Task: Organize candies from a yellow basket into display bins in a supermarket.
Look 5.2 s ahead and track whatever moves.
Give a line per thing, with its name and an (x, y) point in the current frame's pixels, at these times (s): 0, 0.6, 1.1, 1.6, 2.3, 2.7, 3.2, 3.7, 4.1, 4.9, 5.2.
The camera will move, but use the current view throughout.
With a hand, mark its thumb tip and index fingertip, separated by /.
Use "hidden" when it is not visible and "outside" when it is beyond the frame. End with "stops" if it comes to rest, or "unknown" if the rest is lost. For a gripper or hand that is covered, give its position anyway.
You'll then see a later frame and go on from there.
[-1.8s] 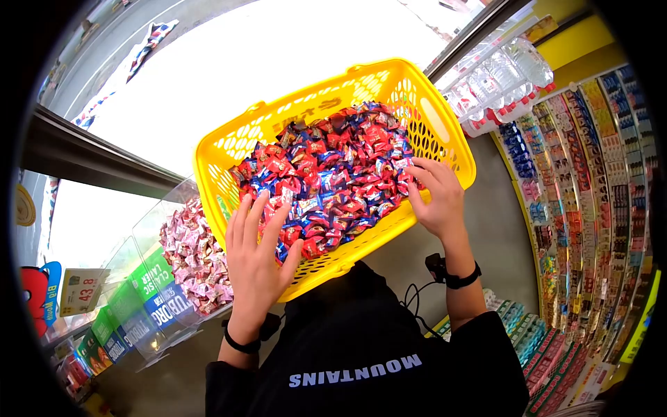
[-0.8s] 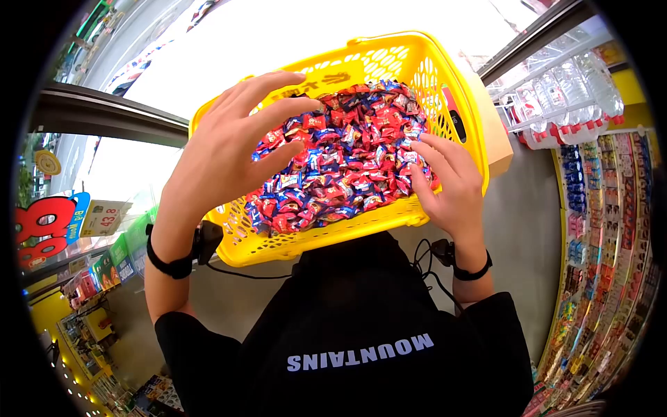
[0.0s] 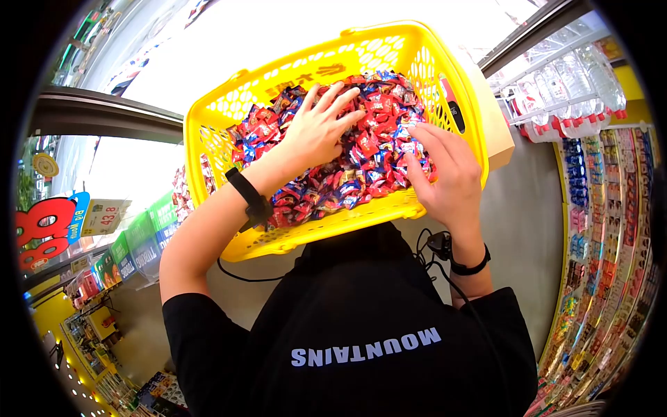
pink wrapped candy: hidden hidden hidden hidden hidden hidden hidden hidden (356, 177) (367, 207) (334, 224)
left hand: (337, 144)/(363, 111) (373, 199)/(379, 178) (368, 188)/(373, 172) (329, 143)/(337, 124) (312, 134)/(337, 95) (295, 119)/(324, 96) (319, 143)/(307, 136) (313, 143)/(310, 141) (340, 182)/(337, 180) (354, 211)/(360, 196) (325, 230)/(327, 215)
right hand: (412, 156)/(413, 131) (412, 155)/(415, 131) (410, 154)/(413, 134) (411, 155)/(414, 137) (412, 157)/(414, 139) (412, 157)/(415, 139) (413, 156)/(416, 141) (412, 158)/(417, 141) (394, 180)/(404, 154) (383, 208)/(382, 196) (343, 228)/(346, 216)

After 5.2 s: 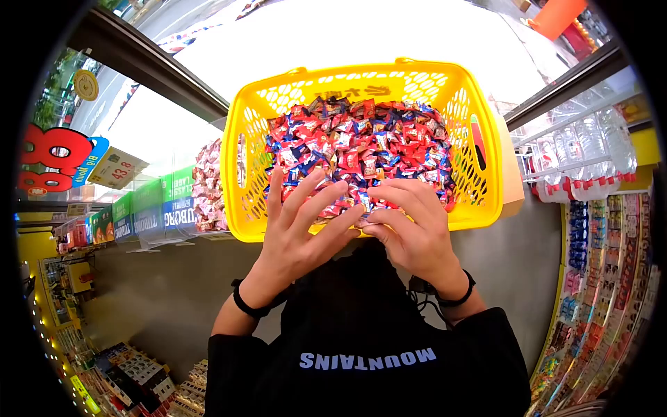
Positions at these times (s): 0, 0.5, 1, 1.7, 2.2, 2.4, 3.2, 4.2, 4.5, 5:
pink wrapped candy: (362, 221) (218, 219) hidden hidden hidden hidden hidden hidden hidden hidden
pink wrapped candy: hidden hidden hidden hidden hidden (368, 139) (269, 201) (212, 211) (220, 224) hidden
left hand: (350, 226)/(358, 210) (211, 222)/(206, 215) (192, 224)/(187, 213) (205, 205)/(204, 190) (254, 195)/(256, 179) (262, 201)/(264, 186) (262, 220)/(255, 193) (211, 210)/(208, 206) (219, 225)/(215, 221) (193, 225)/(193, 224)
right hand: (368, 227)/(376, 214) (255, 210)/(248, 194) (271, 197)/(271, 187) (268, 202)/(267, 192) (345, 157)/(348, 145) (361, 152)/(363, 141) (280, 201)/(279, 189) (258, 209)/(254, 201) stops

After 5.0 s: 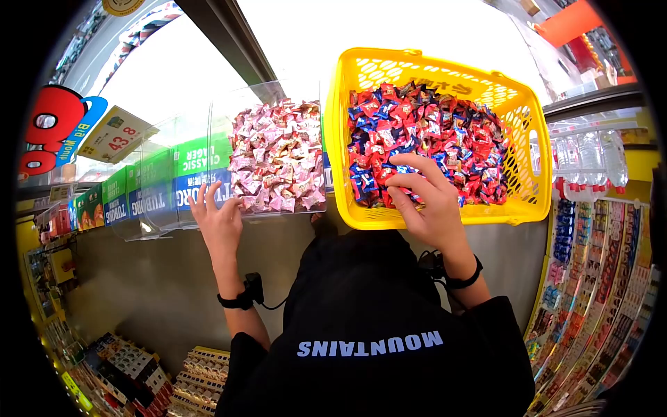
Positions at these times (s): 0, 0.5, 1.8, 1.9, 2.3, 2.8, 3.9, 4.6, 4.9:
left hand: (236, 206)/(237, 205) (320, 169)/(320, 139) (347, 175)/(370, 145) stops
right hand: (391, 190)/(393, 183) (428, 188)/(432, 170) (450, 189)/(421, 172) (457, 186)/(431, 166) (466, 181)/(446, 160) (402, 204)/(375, 202) (410, 134)/(406, 130) (443, 134)/(425, 120) (447, 143)/(428, 127)

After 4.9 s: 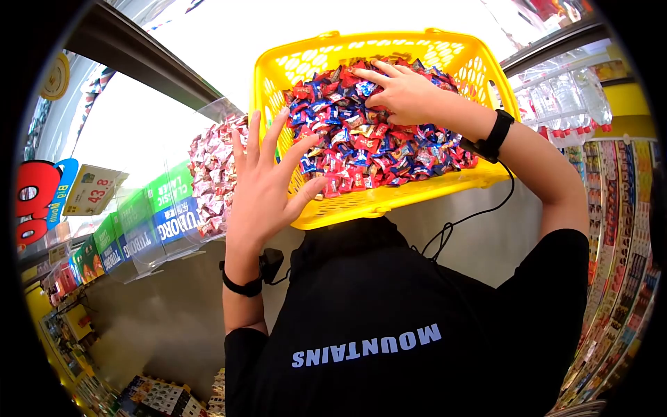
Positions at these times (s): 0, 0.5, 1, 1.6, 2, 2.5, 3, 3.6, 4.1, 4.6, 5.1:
pink wrapped candy: hidden hidden hidden hidden hidden hidden hidden hidden (341, 127) (352, 197) (243, 186)
right hand: (394, 117)/(371, 106) (376, 128)/(351, 112) (375, 142)/(362, 138) (391, 152)/(387, 138) (386, 154)/(383, 141) (382, 145)/(381, 130) (366, 130)/(332, 102) (340, 141)/(342, 121) (347, 132)/(347, 121) (355, 205)/(359, 190) (392, 175)/(391, 165)

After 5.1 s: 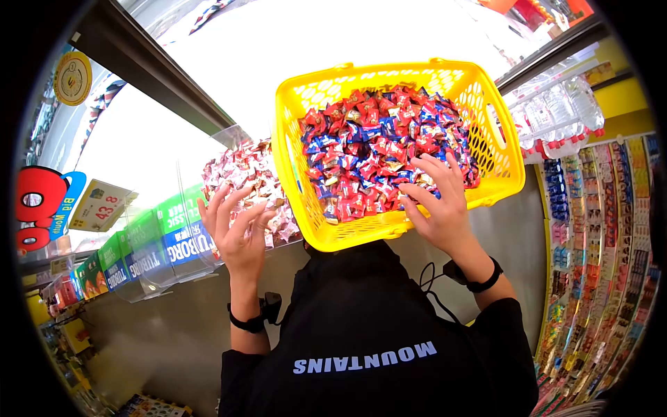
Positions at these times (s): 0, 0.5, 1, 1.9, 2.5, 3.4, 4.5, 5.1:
left hand: (274, 213)/(264, 206) (254, 211)/(250, 204) (293, 129)/(309, 89) (421, 178)/(455, 161) (376, 199)/(406, 158) (424, 164)/(424, 134) (441, 193)/(441, 166) (442, 186)/(447, 160)
right hand: (406, 199)/(406, 190) (410, 199)/(407, 183) (482, 171)/(491, 152) (505, 160)/(511, 142) stops

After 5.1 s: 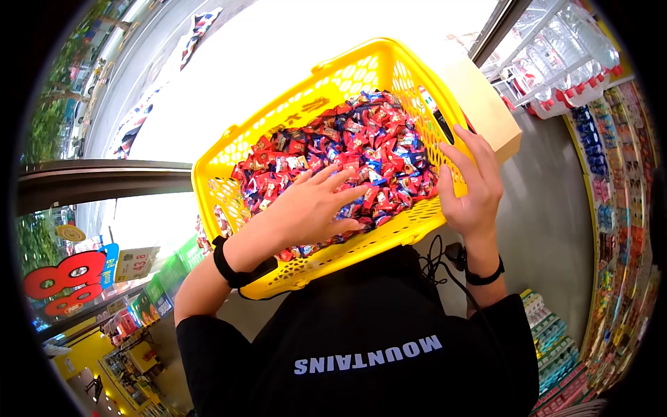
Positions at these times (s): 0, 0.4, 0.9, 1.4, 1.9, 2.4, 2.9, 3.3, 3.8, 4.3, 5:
clear empty plastic bin: (177, 268) (177, 268) (177, 268) (177, 268) (177, 268) (177, 268) (177, 268) (177, 268) (177, 268) (191, 311) (190, 349)
left hand: (355, 225)/(365, 186) (258, 203)/(251, 165) (218, 234)/(194, 213) (200, 277)/(182, 268) (209, 288)/(206, 284) (210, 304)/(211, 304) (215, 309)/(211, 304) (190, 313)/(180, 308) (191, 312)/(187, 308) (188, 324)/(190, 321) (188, 350)/(189, 352)
right hand: (445, 167)/(445, 146) (441, 168)/(440, 146) (439, 169)/(434, 150) (268, 272)/(254, 261) (251, 317)/(238, 313) (262, 322)/(254, 316) (236, 327)/(233, 318) (212, 310)/(206, 300) (213, 312)/(209, 306) (222, 315)/(224, 307) (228, 352)/(226, 345)

